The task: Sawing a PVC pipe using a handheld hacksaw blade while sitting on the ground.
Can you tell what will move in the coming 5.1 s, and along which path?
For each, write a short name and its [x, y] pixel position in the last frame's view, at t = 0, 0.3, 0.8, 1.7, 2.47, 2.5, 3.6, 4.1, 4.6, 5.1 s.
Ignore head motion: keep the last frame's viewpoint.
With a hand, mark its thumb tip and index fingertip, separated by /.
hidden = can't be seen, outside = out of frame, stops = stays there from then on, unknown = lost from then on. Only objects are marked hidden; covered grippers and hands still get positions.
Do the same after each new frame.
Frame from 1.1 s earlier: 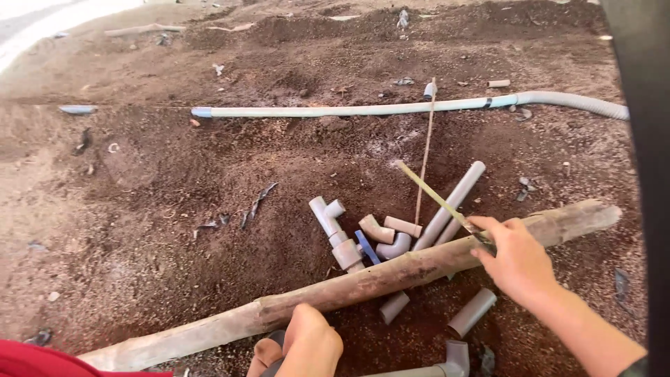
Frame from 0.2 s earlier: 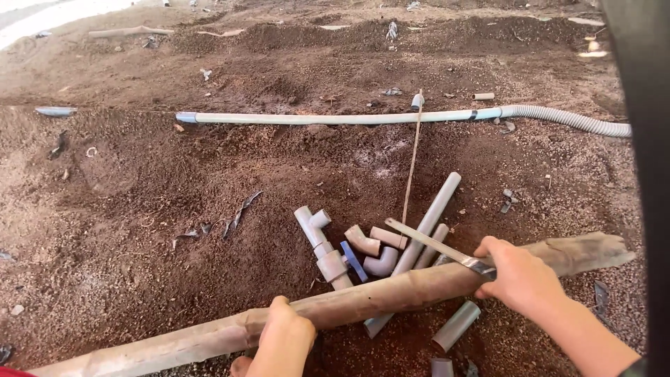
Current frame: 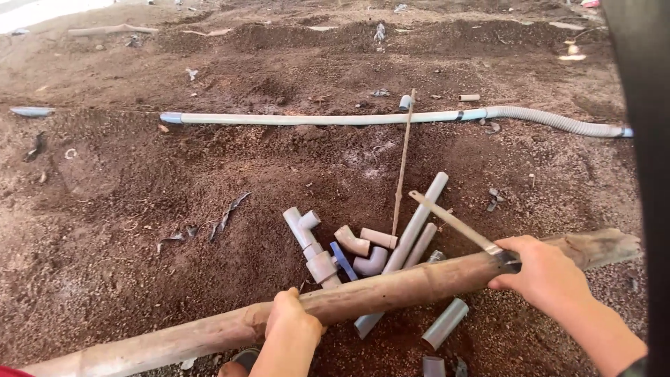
thick bamboo pole: [330, 305] [342, 303] [368, 255] [357, 272] [421, 274] stops
hacksaw blade with taped handle: [466, 229] [499, 237] [564, 227] [517, 237] [439, 243] [433, 250] [436, 272] [444, 287] [446, 270] [448, 272]
long gray PVC pipe with elbow: [433, 368] [433, 368] [433, 368] [433, 368] [241, 238] [235, 236] [304, 153] [296, 175] stops
left hand: [306, 288]/[315, 298] [312, 285]/[321, 290] [360, 243]/[357, 256] [327, 254]/[313, 260] [266, 225]/[275, 230] [263, 224]/[269, 228] [371, 150]/[380, 159] [354, 173]/[355, 183] [344, 169]/[345, 182] [345, 169]/[348, 186]
right hand: [491, 287]/[497, 254] [524, 299]/[535, 272] [569, 286]/[589, 264] [538, 267]/[544, 251] [468, 284]/[457, 288] [464, 291]/[453, 292] [451, 331]/[445, 342] [475, 354]/[470, 355] [465, 329]/[457, 339] [482, 333]/[485, 345]

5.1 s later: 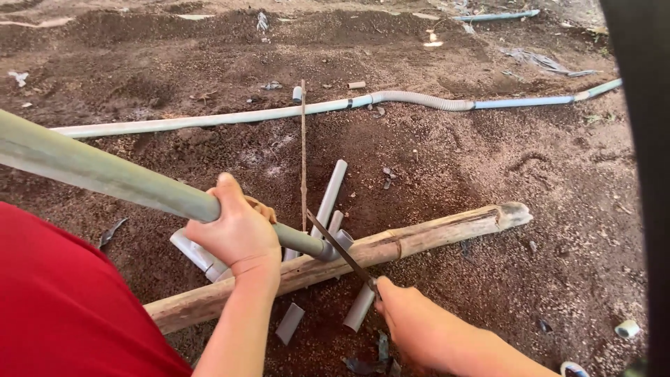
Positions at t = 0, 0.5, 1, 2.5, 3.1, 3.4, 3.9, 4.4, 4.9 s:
hacksaw blade with taped handle: [349, 260] [346, 254] [349, 252] [344, 255] [355, 267] [345, 255] [409, 204] [391, 175] [412, 140]
long gray PVC pipe with elbow: [167, 195] [181, 182] [189, 169] [177, 172] [177, 168] [175, 173] [153, 196] [122, 194] [88, 226]
left hand: [225, 177]/[230, 194] [241, 172]/[250, 189] [258, 173]/[276, 198] [252, 174]/[268, 200] [257, 171]/[271, 196] [252, 174]/[266, 198] [228, 172]/[229, 188] [218, 148]/[236, 195] [222, 150]/[239, 214]
right hand: [382, 309]/[387, 318] [380, 308]/[382, 319] [378, 300]/[380, 317] [374, 302]/[375, 320] [384, 315]/[388, 330] [375, 301]/[378, 319] [406, 258]/[400, 263] [391, 234]/[400, 208] [399, 222]/[418, 201]

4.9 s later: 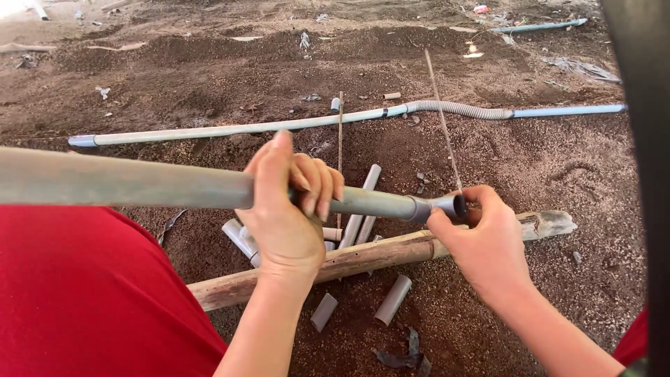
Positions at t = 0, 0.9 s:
hacksaw blade with taped handle: [447, 141] [419, 167]
long gray PVC pipe with elbow: [194, 187] [188, 203]
left hand: [282, 141]/[293, 193] [264, 170]/[279, 196]
right hand: [433, 219]/[453, 200] [418, 224]/[426, 219]

